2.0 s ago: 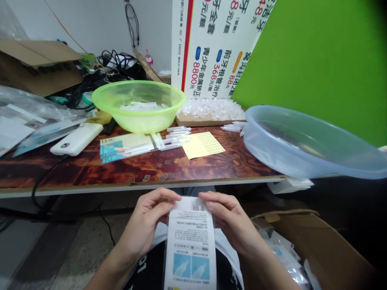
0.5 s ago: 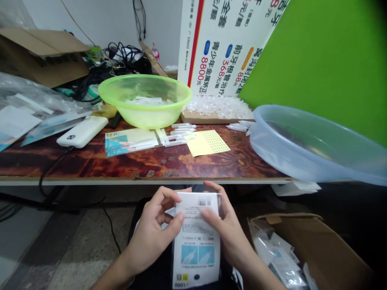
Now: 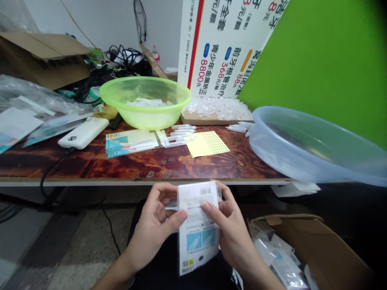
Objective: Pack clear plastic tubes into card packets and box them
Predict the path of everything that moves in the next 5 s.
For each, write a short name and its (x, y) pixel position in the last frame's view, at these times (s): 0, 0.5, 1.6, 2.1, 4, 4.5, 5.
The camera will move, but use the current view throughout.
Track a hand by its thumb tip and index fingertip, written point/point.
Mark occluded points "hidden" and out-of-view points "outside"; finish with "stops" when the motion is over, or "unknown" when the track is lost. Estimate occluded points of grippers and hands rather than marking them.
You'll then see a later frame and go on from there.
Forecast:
card packet in clear sleeve: (198, 228) (188, 228) (196, 213) (195, 223) hidden hidden hidden
card packet in clear sleeve: (60, 124) (60, 124) (60, 124) (60, 124) (60, 124) (50, 124) (177, 232)
left hand: (185, 209)/(176, 199) (185, 211)/(182, 216) (186, 213)/(180, 234) (167, 197)/(173, 206) (109, 137)/(113, 137) (91, 98)/(85, 95) (167, 150)/(177, 161)
right hand: (203, 201)/(209, 183) (200, 222)/(177, 210) (200, 192)/(213, 171) (217, 210)/(213, 217) unknown

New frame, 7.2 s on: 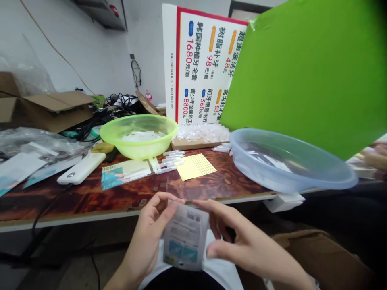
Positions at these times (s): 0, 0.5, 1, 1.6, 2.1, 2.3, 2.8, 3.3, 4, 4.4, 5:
card packet in clear sleeve: (186, 237) (184, 258) (179, 256) (183, 267) (183, 270) (184, 270) (187, 257) (197, 250) (199, 240) (202, 240) (205, 245)
left hand: (179, 200)/(176, 202) (177, 216)/(178, 211) (173, 219)/(177, 215) (173, 226)/(174, 239) (172, 223)/(173, 239) (174, 225)/(174, 238) (182, 229)/(174, 231) (186, 237)/(177, 221) (194, 242)/(196, 249) (194, 237)/(198, 239) (185, 219)/(181, 234)
right hand: (205, 243)/(194, 202) (191, 225)/(183, 220) (195, 221)/(189, 217) (209, 232)/(204, 245) (209, 235)/(203, 250) (209, 235)/(203, 249) (202, 218)/(210, 200) (201, 221)/(209, 202) (202, 246)/(184, 231) (202, 219)/(217, 191) (198, 220)/(214, 194)

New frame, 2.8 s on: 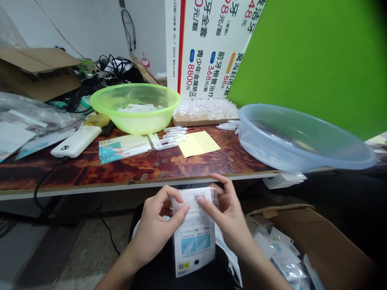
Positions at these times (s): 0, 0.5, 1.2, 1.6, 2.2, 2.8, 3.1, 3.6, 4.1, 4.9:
card packet in clear sleeve: (194, 231) (207, 225) (208, 217) (209, 216) (209, 220) (205, 218) (204, 218) (209, 212) (206, 220) (208, 213)
left hand: (186, 203)/(178, 205) (191, 211)/(181, 196) (199, 216)/(201, 221) (199, 211)/(202, 212) (189, 194)/(185, 207) (188, 199)/(183, 216) (189, 202)/(184, 215) (192, 209)/(183, 222) (180, 213)/(175, 220) (188, 176)/(196, 172)
right hand: (207, 194)/(215, 176) (208, 197)/(215, 179) (207, 220)/(189, 205) (207, 195)/(224, 168) (203, 196)/(220, 171) (201, 194)/(217, 172) (191, 200)/(214, 171) (208, 191)/(231, 164) (225, 187)/(219, 198) (227, 194)/(222, 204)

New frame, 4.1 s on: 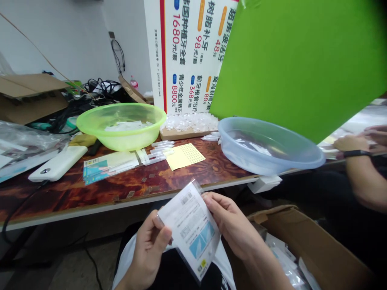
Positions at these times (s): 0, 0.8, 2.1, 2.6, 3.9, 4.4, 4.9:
card packet in clear sleeve: (190, 230) (190, 222) (189, 225) (183, 214) hidden hidden hidden
card packet in clear sleeve: (5, 161) hidden hidden hidden outside outside (89, 217)
left hand: (166, 226)/(162, 235) (169, 188)/(180, 183) (194, 201)/(191, 209) (184, 191)/(186, 204) outside outside (147, 191)/(151, 177)
right hand: (205, 194)/(202, 206) (207, 201)/(203, 211) (203, 206)/(198, 216) (196, 199)/(192, 208) unknown

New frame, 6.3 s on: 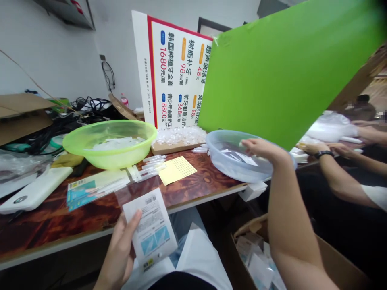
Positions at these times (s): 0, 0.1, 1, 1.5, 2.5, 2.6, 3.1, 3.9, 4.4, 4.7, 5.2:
card packet in clear sleeve: (150, 228) (152, 229) (185, 264) (183, 279) (178, 284) (178, 284) (178, 284) (167, 274) (173, 244) (175, 251) (178, 237)
left hand: (143, 206)/(138, 197) (143, 207)/(141, 200) (177, 229)/(183, 226) (168, 231)/(174, 225) (151, 239)/(157, 252) (150, 239)/(158, 252) (146, 241)/(154, 256) (142, 242)/(127, 258) (157, 237)/(150, 219) (178, 224)/(175, 228) (129, 205)/(162, 204)
right hand: (246, 130)/(249, 134) (238, 136)/(244, 138) (186, 230)/(181, 223) (191, 232)/(183, 227) (190, 232)/(191, 245) (189, 232)/(191, 245) (186, 232)/(192, 246) (185, 223)/(187, 234) (184, 225)/(188, 244) (183, 228)/(184, 242) (189, 215)/(193, 232)

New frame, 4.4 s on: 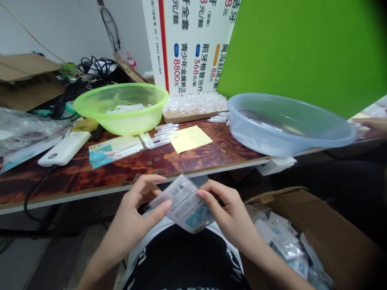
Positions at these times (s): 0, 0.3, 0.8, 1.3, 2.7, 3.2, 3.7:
card packet in clear sleeve: (186, 205) (188, 210) (191, 199) (194, 204) hidden hidden hidden
card packet in clear sleeve: (31, 153) (31, 153) (31, 153) (31, 153) (31, 153) (16, 156) (60, 148)
left hand: (170, 197)/(163, 181) (192, 188)/(188, 191) (140, 166)/(175, 168) (182, 201)/(185, 205) (201, 210)/(198, 201) (68, 133)/(58, 131) outside/(3, 107)
right hand: (198, 189)/(201, 206) (197, 192)/(197, 204) (203, 180)/(207, 196) (206, 182)/(203, 177) unknown

